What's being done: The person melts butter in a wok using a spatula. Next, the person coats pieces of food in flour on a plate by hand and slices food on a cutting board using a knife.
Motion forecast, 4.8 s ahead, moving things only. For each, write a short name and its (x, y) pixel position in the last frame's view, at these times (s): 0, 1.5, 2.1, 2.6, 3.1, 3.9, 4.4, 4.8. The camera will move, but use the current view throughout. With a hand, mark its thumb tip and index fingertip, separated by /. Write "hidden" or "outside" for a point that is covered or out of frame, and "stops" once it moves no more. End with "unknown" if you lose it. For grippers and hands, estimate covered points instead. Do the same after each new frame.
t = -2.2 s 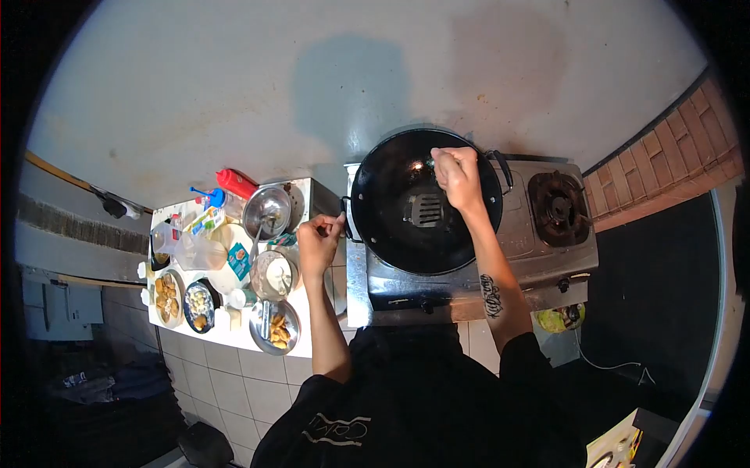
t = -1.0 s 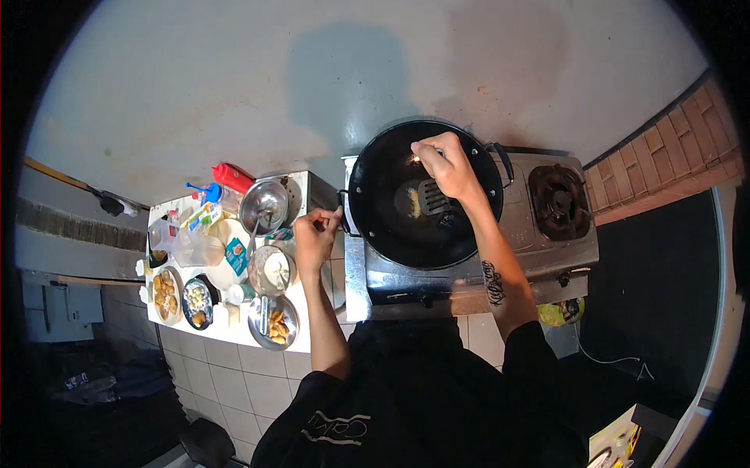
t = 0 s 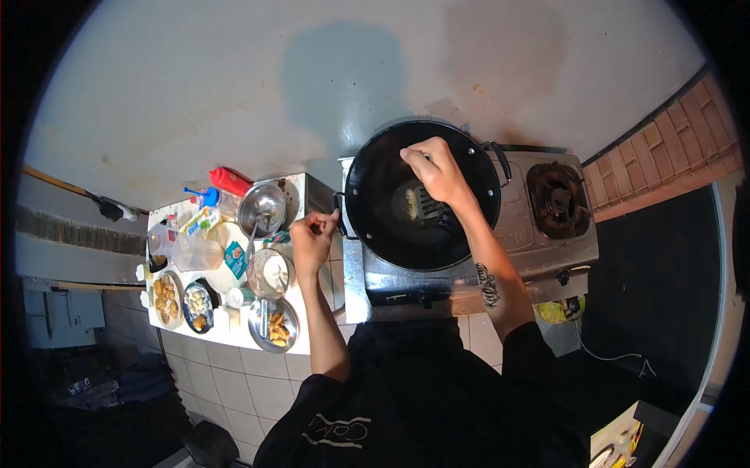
right hand: (404, 151)/(418, 168) (409, 149)/(427, 170) (396, 146)/(415, 159) (418, 147)/(433, 171) (451, 156)/(461, 181) (437, 149)/(450, 175) (443, 150)/(455, 176) (448, 148)/(460, 176)

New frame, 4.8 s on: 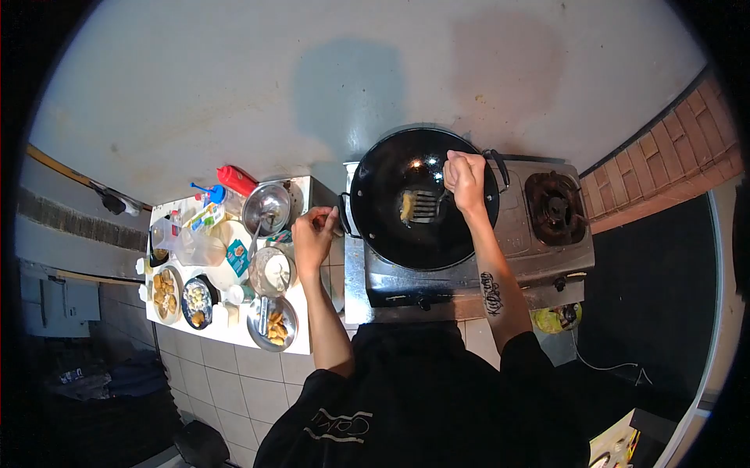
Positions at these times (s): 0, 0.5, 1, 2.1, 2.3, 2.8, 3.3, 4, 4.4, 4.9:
slotted metal spatula: (435, 206) (424, 205) (422, 205) (407, 206) (407, 208) (433, 232) (437, 256) (420, 234) (429, 243) (421, 251)
golden fried dough strip: (405, 207) (394, 206) hidden (375, 208) (371, 212) (389, 239) (392, 262) (381, 259) (389, 270) (374, 272)
left hand: (335, 209)/(330, 213) (336, 212)/(330, 215) (339, 212)/(333, 214) (341, 212)/(335, 214) (340, 214)/(335, 217) (342, 218)/(334, 218) (342, 250)/(334, 243) (325, 320)/(319, 314) (327, 320)/(322, 312) (312, 321)/(308, 312)
right hand: (450, 152)/(461, 179) (446, 152)/(457, 178) (440, 152)/(450, 178) (440, 163)/(455, 183) (449, 177)/(464, 192) (482, 231)/(492, 238) (462, 296)/(480, 292) (456, 193)/(469, 208) (471, 192)/(488, 207) (480, 203)/(491, 220)

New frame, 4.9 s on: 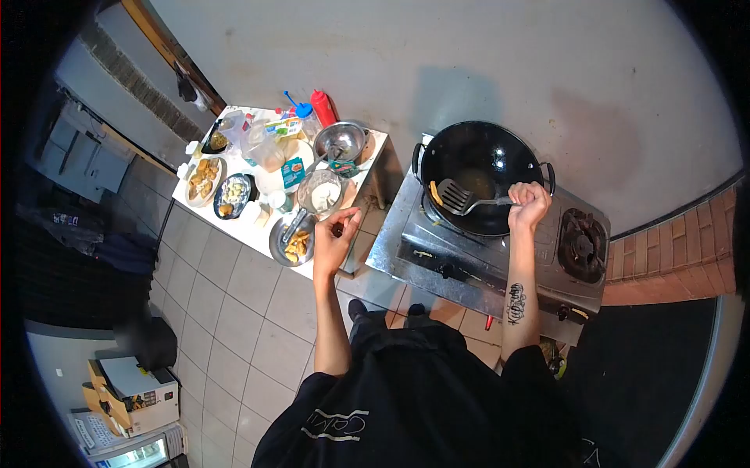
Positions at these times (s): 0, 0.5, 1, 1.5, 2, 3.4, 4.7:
slotted metal spatula: (471, 205) (481, 212) (425, 196) (315, 230) (277, 240) (315, 215) (503, 221)
golden fried dough strip: (435, 193) (443, 194) (377, 194) (277, 244) (249, 253) hidden hidden
left hand: (360, 216)/(358, 211) (364, 221)/(364, 216) (296, 239)/(296, 234) (239, 276)/(242, 274) (212, 277)/(213, 272) (226, 245)/(229, 240) (419, 160)/(410, 164)
right hand: (530, 185)/(534, 202) (545, 198)/(545, 214) (495, 160)/(502, 179) (342, 186)/(353, 201) (286, 208)/(294, 221) (367, 182)/(378, 204) (544, 233)/(534, 250)

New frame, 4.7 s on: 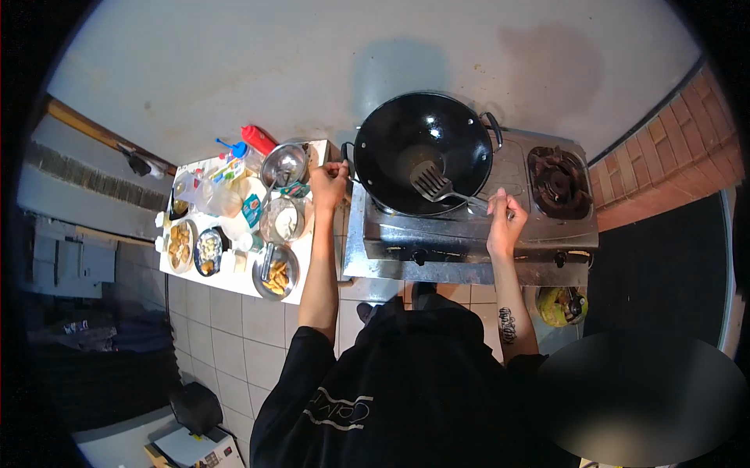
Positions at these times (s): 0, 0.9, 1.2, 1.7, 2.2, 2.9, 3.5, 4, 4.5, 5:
slotted metal spatula: (452, 193) (460, 195) (460, 195) (460, 195) (460, 195) (460, 195) (460, 195) (459, 193) (468, 172) (481, 159)
round gold-rimmed metal plate: hidden outside outside outside outside (592, 428) (451, 319) (369, 258) (364, 226) (374, 204)
pale raw dough strip: hidden hidden hidden hidden outside (597, 422) (455, 304) (369, 244) (362, 216) (374, 194)
left hand: (347, 162)/(341, 169) (428, 214)/(429, 205) (559, 348)/(564, 342) (560, 446)/(563, 443) outside/(556, 467) (586, 414)/(592, 415) (398, 328)/(423, 306) (321, 291)/(343, 264) (321, 263)/(342, 236) (331, 235)/(357, 212)
right hand: (500, 191)/(495, 213) (503, 275)/(524, 259) (556, 393)/(562, 388) outside outside (575, 448)/(574, 448) (521, 339)/(524, 334) (481, 211)/(492, 194) (515, 166)/(509, 165) (539, 160)/(533, 158)

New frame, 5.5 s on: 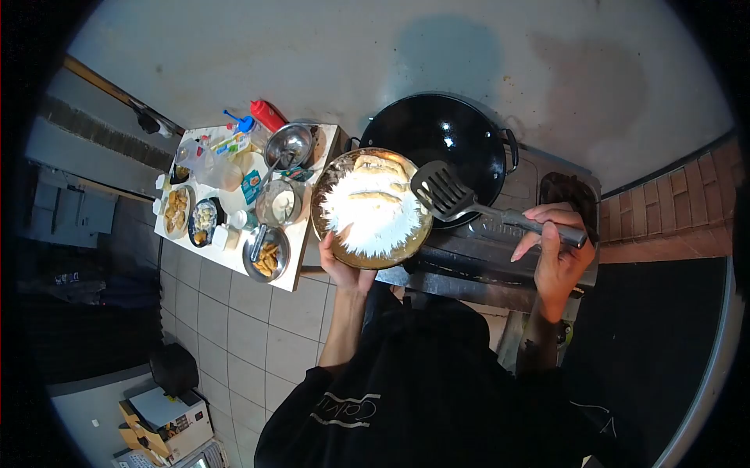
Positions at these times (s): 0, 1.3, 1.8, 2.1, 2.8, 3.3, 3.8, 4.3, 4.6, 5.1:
slotted metal spatula: (480, 208) (397, 245) (399, 260) (399, 260) (413, 257) (407, 250) (392, 256) (464, 202) (466, 181) (431, 184)
round gold-rimmed metal plate: (371, 208) (375, 206) (372, 212) (373, 212) (373, 209) (376, 213) (370, 215) (348, 219) (324, 229) (318, 236)
pale raw dough strip: (375, 195) (378, 192) (374, 196) (374, 195) (374, 194) (370, 198) (343, 202) (397, 153) (427, 172) (406, 187)
left hand: (325, 233)/(356, 207) (340, 245)/(362, 211) (337, 247)/(358, 216) (336, 246)/(357, 216) (340, 248)/(361, 215) (338, 252)/(361, 217) (333, 251)/(355, 220) (312, 256)/(336, 224) (296, 270)/(318, 238) (294, 276)/(315, 246)
right hand: (552, 221)/(541, 217) (412, 274)/(430, 258) (417, 288)/(434, 270) (413, 287)/(430, 270) (436, 271)/(451, 260) (430, 268)/(443, 255) (441, 288)/(443, 264) (556, 237)/(543, 219) (498, 174)/(499, 172) (449, 169)/(454, 167)

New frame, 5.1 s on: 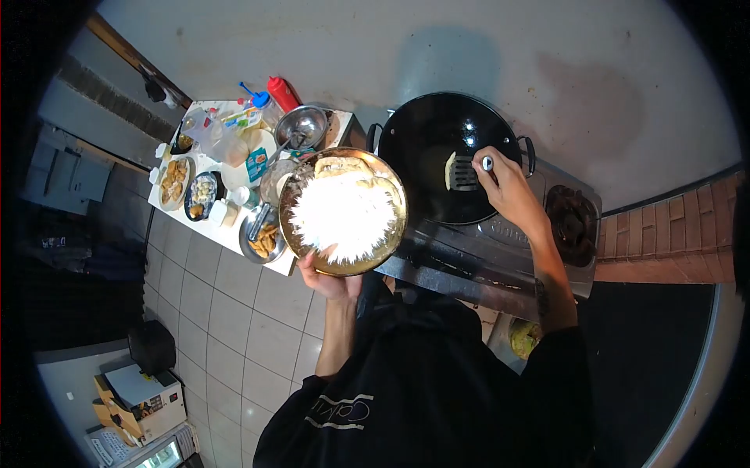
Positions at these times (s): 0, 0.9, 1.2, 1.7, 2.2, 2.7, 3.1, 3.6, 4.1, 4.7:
slotted metal spatula: (471, 171) (480, 141) (462, 152) (505, 166) (481, 167) (487, 172) (475, 162) (490, 172) (523, 193) (518, 201)
round gold-rimmed metal plate: (342, 212) (335, 217) (332, 220) (339, 216) (340, 215) (334, 221) (331, 226) (334, 228) (345, 229) (354, 232)
left hand: (304, 255)/(328, 226) (295, 260)/(315, 230) (293, 264)/(311, 231) (296, 260)/(318, 228) (298, 259)/(318, 226) (293, 264)/(312, 233) (291, 271)/(308, 238) (292, 272)/(310, 239) (299, 269)/(318, 238) (306, 262)/(330, 236)
right hand: (479, 163)/(484, 162) (491, 155)/(489, 144) (475, 165)/(473, 157) (536, 167)/(531, 164) (500, 171)/(498, 168) (510, 164)/(506, 164) (488, 155)/(490, 154) (506, 164)/(507, 164) (576, 199)/(568, 196) (573, 214)/(566, 211)

